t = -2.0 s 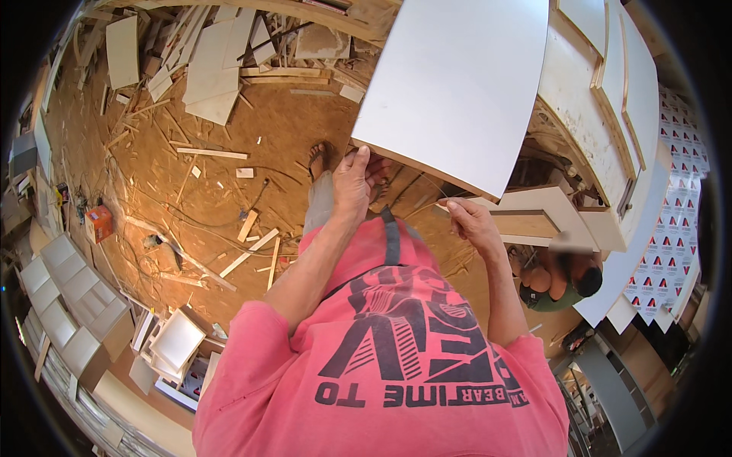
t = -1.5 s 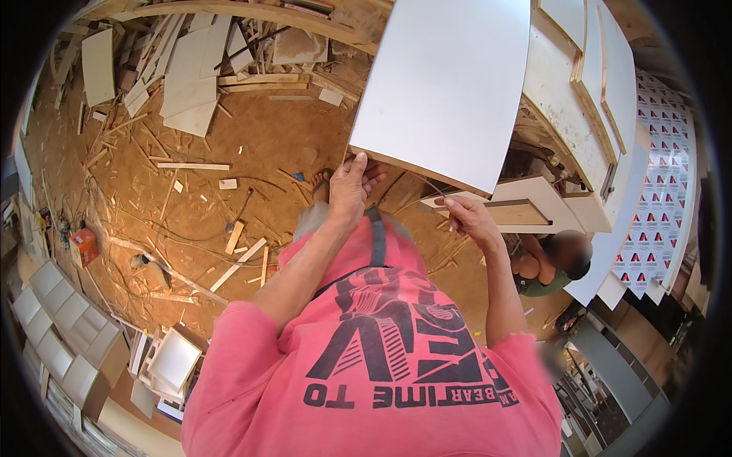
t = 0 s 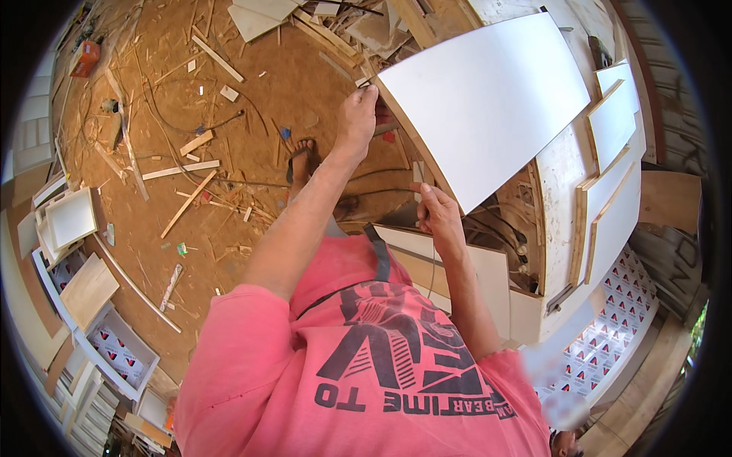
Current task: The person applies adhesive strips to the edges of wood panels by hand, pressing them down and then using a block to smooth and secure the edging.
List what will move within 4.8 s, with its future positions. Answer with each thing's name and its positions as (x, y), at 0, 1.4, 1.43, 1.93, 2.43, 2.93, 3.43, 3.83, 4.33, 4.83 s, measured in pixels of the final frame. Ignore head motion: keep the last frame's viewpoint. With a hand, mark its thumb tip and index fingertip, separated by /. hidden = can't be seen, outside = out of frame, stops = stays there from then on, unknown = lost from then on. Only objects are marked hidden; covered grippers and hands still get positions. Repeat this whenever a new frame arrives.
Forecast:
brown edge banding strip: (423, 189) (447, 227) (447, 228) (449, 228) (449, 232) (452, 228) (456, 226) (453, 225) (452, 224) (458, 293)
left hand: (372, 86)/(388, 95) (404, 131)/(415, 131) (403, 130)/(415, 131) (402, 130)/(414, 133) (432, 176)/(439, 179) (430, 176)/(435, 178) (437, 192)/(440, 193) (449, 213)/(448, 214) stops
right hand: (426, 187)/(412, 190) (442, 224)/(434, 224) (444, 225)/(436, 225) (448, 226)/(439, 227) (449, 225)/(441, 227) (452, 223)/(447, 229) (453, 224)/(452, 225) (453, 224)/(450, 227) (452, 222)/(445, 231) (476, 229)/(467, 231)

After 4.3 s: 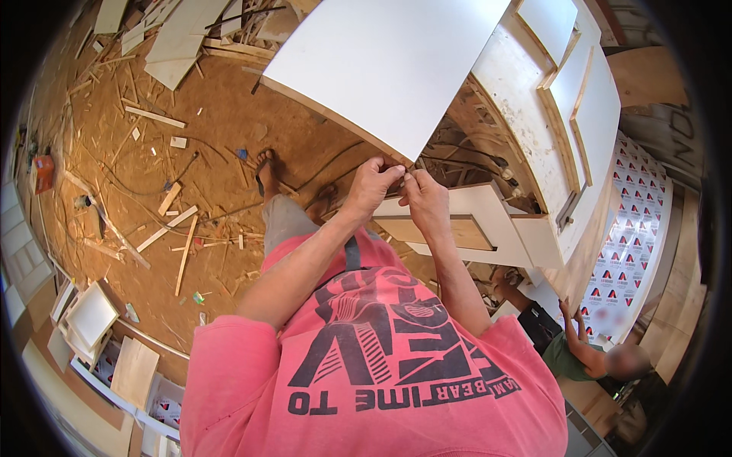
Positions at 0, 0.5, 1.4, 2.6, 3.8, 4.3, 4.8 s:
brown edge banding strip: (409, 177) (447, 245) hidden hidden hidden hidden hidden
small white smoothing block: hidden hidden outside outside outside outside (391, 172)
left hand: (401, 167)/(401, 170) (405, 170)/(404, 171) (281, 37)/(316, 30) unknown
right hand: (409, 175)/(408, 187) (440, 172)/(433, 178) unknown

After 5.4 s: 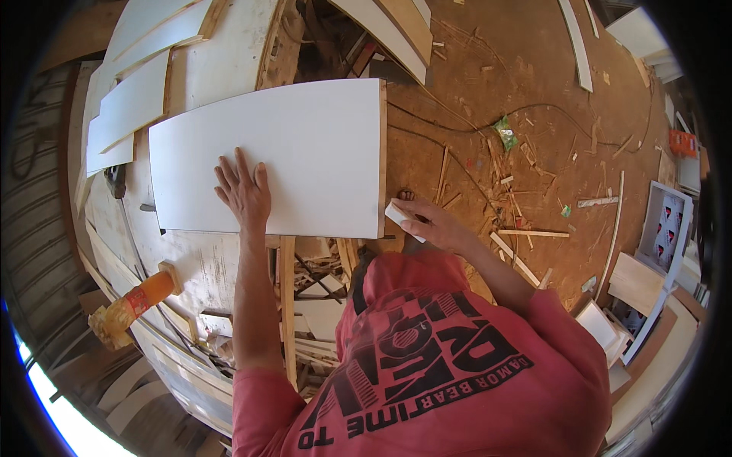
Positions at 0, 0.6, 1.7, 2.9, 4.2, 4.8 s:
small white smoothing block: (404, 221) (409, 214) (416, 187) (405, 214) (394, 92) (405, 117)
left hand: (262, 165)/(237, 150) (328, 239)/(337, 237) (349, 228)/(350, 219) (380, 232)/(377, 218) (308, 229)/(319, 219) (314, 239)/(322, 228)
right hand: (405, 216)/(398, 194) (408, 215)/(402, 196) (414, 192)/(405, 180) (425, 205)/(400, 206) (397, 86)/(394, 77) (403, 114)/(401, 104)

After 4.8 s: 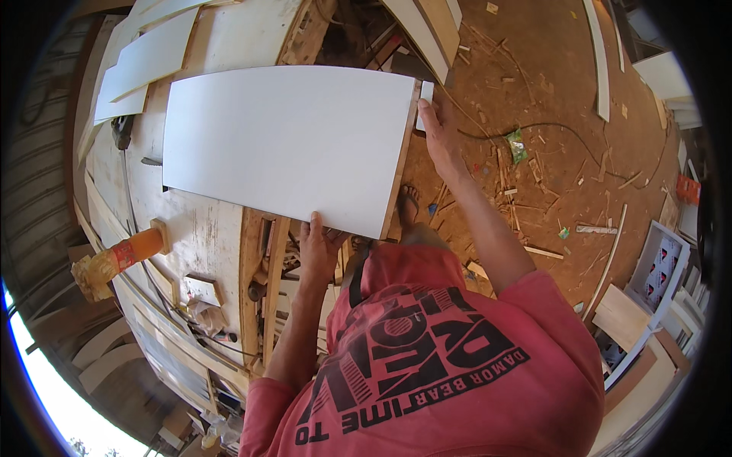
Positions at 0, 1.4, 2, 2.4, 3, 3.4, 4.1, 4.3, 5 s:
white laminated wood panel: (292, 143) (289, 139) (286, 138) (288, 133) (280, 132) (241, 150) (278, 124) (279, 121) (264, 158)
small white smoothing block: (424, 105) (416, 228) (425, 243) (392, 255) (387, 245) (317, 240) (195, 234) (194, 235) (204, 230)
left hand: (314, 214)/(324, 205) (320, 206)/(328, 198) (332, 199)/(339, 193) (338, 195)/(346, 188) (345, 194)/(354, 188) (304, 228)/(339, 226) (173, 248)/(191, 225) (173, 252)/(187, 230) (186, 244)/(199, 223)
right hand: (424, 101)/(423, 93) (413, 229)/(407, 211) (429, 242)/(423, 229) (393, 252)/(399, 232) (384, 251)/(390, 231) (309, 262)/(328, 220) (395, 143)/(421, 125) (392, 142)/(404, 129) (390, 232)/(398, 194)

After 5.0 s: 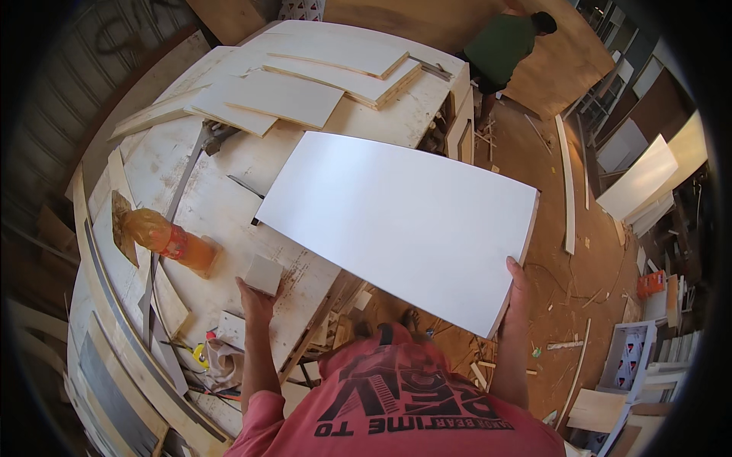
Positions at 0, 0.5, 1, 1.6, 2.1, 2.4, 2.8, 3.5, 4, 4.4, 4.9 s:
white laminated wood panel: (403, 223) (538, 238) (556, 252) (502, 197) (493, 184) (482, 179) (467, 178) stops
small white smoothing block: (263, 274) (258, 266) (259, 268) (313, 217) (328, 212) (327, 217) (338, 211) (347, 208) (345, 212) (345, 206) (339, 206)
clear plastic sheet: hidden hidden hidden hidden hidden hidden hidden outside outside (394, 4) outside
left hand: (238, 276)/(257, 266) (232, 263)/(248, 261) (246, 260)/(247, 265) (302, 213)/(292, 222) (322, 203)/(310, 215) (320, 207)/(310, 220) (326, 208)/(324, 214) (334, 211)/(334, 217) (334, 209)/(325, 223) (340, 209)/(329, 221) (350, 216)/(319, 218)
right hand: (512, 260)/(501, 253) (600, 336)/(594, 322) (589, 278)/(592, 278) (519, 186)/(524, 188) (502, 170)/(507, 173) (486, 164)/(493, 167) (477, 178)/(482, 176) (401, 81)/(402, 78) outside outside outside

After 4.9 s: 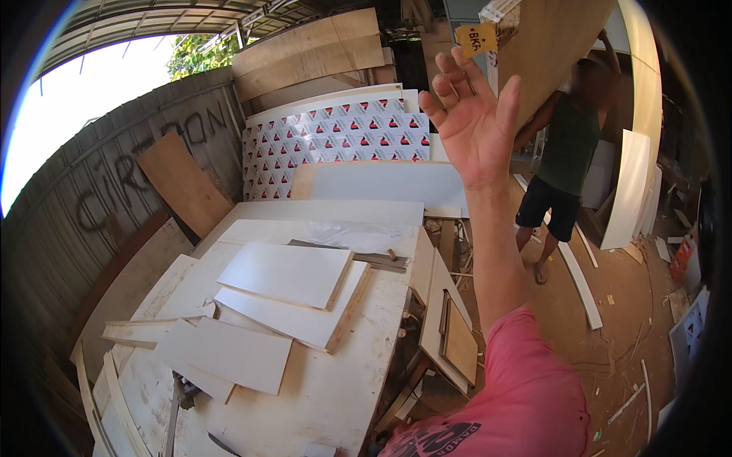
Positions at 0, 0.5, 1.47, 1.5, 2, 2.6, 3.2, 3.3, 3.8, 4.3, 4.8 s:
clear plastic sheet: (355, 234) (355, 234) (359, 253) (359, 248) (393, 179) (385, 204) hidden hidden hidden hidden hidden
yellow paper label: (476, 39) (655, 139) (496, 128) (493, 128) (456, 131) (399, 252) (351, 334) (349, 335) (346, 357) (332, 424) outside
left hand: outside (325, 452)/(303, 445) outside outside outside (309, 437)/(292, 436) (353, 343)/(348, 343) (352, 344)/(345, 343) (346, 364)/(340, 363) (336, 424)/(327, 418) outside
right hand: (517, 80)/(462, 55) (654, 138)/(648, 148) (404, 286)/(406, 268) (404, 284)/(404, 268) (447, 138)/(450, 139) (404, 255)/(400, 260) (359, 340)/(359, 341) (359, 343)/(358, 342) (361, 357)/(342, 351) (345, 422)/(341, 419) outside

